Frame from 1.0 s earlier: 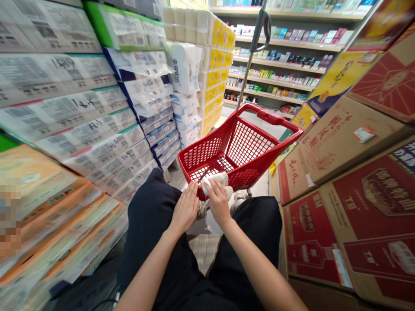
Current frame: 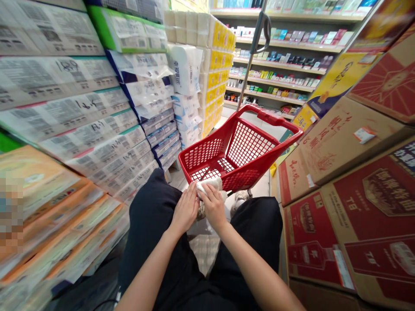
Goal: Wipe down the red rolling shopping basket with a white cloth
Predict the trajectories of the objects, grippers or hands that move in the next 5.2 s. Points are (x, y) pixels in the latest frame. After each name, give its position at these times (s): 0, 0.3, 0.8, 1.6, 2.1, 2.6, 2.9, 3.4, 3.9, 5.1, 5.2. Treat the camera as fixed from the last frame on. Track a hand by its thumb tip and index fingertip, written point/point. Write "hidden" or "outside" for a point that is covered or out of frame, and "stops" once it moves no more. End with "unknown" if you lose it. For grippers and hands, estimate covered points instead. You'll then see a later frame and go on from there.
white cloth: (210, 185) (232, 175) (214, 183) (231, 175) (235, 173) (213, 183) (212, 182) (233, 175) (218, 181) (242, 171) (235, 175)
right hand: (205, 197)/(198, 189) (233, 181)/(224, 173) (210, 192)/(204, 183) (228, 183)/(220, 174) (235, 180)/(227, 172) (210, 194)/(203, 185) (210, 194)/(201, 187) (230, 184)/(221, 172) (220, 192)/(208, 184) (240, 179)/(232, 169) (231, 184)/(224, 173)

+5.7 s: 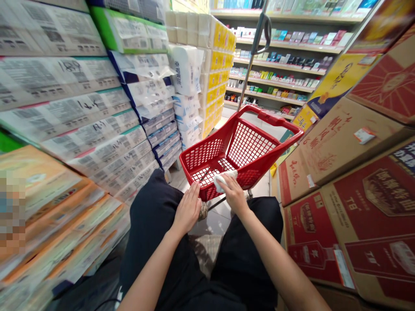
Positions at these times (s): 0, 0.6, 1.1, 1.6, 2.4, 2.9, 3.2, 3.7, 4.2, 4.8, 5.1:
white cloth: (225, 179) (212, 186) (247, 168) (213, 185) (213, 184) (246, 169) (220, 181) (242, 171) (212, 185) (240, 171) (211, 184)
right hand: (228, 187)/(218, 179) (210, 197)/(201, 186) (245, 177)/(236, 167) (208, 199)/(199, 189) (212, 196)/(203, 185) (245, 176)/(237, 168) (218, 193)/(209, 182) (240, 180)/(231, 172) (207, 198)/(198, 189) (238, 180)/(230, 170) (206, 197)/(199, 188)

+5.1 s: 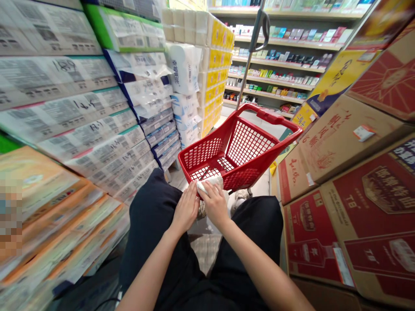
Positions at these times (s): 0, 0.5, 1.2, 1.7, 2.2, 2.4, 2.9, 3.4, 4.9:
white cloth: (210, 183) (241, 169) (242, 168) (211, 184) (242, 169) (215, 181) (245, 167) (235, 166) (216, 174)
red rolling shopping basket: (231, 155) (231, 155) (231, 155) (231, 155) (231, 155) (231, 155) (232, 153) (230, 153) (215, 155)
right hand: (205, 196)/(198, 187) (241, 176)/(232, 168) (241, 177)/(232, 169) (206, 196)/(198, 189) (239, 178)/(230, 169) (212, 192)/(204, 183) (243, 177)/(234, 168) (233, 175)/(225, 165) (210, 182)/(202, 175)

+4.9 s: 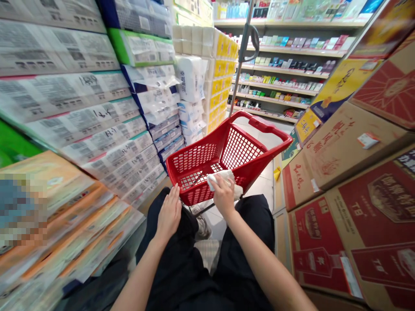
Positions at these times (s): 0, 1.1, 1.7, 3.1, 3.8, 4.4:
white cloth: (220, 179) (241, 170) (260, 175) (238, 184) (225, 189) (255, 178)
red rolling shopping basket: (220, 160) (224, 158) (215, 171) stops
left hand: (179, 201)/(181, 186) (218, 190)/(219, 173) (209, 205)/(212, 187) (211, 209)/(210, 190) stops
right hand: (215, 187)/(207, 179) (241, 179)/(232, 171) (253, 185)/(243, 173) (237, 193)/(227, 185) (221, 200)/(212, 191) (247, 188)/(238, 177)

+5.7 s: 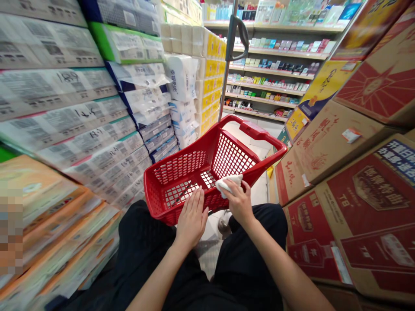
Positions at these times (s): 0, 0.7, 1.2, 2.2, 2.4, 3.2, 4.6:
white cloth: (230, 183) (217, 190) (268, 167) (250, 177) (216, 192) (225, 186) (260, 169)
right hand: (230, 193)/(220, 185) (213, 202)/(204, 193) (264, 177)/(255, 165) (244, 188)/(233, 177) (213, 203)/(204, 194) (222, 196)/(213, 187) (258, 178)/(246, 168)

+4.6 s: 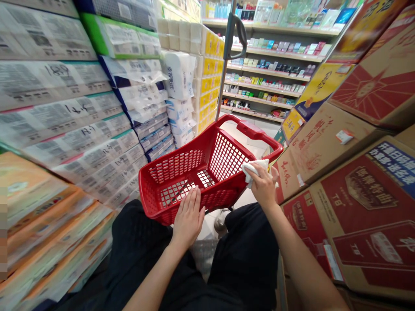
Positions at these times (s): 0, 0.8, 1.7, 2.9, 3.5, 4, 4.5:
white cloth: (256, 168) (251, 170) (250, 172) (232, 180) (256, 170) (215, 187) (246, 174)
right hand: (254, 178)/(243, 168) (249, 180)/(238, 172) (246, 181)/(236, 172) (228, 191)/(218, 180) (251, 179)/(241, 168) (212, 199)/(202, 191) (242, 185)/(231, 174)

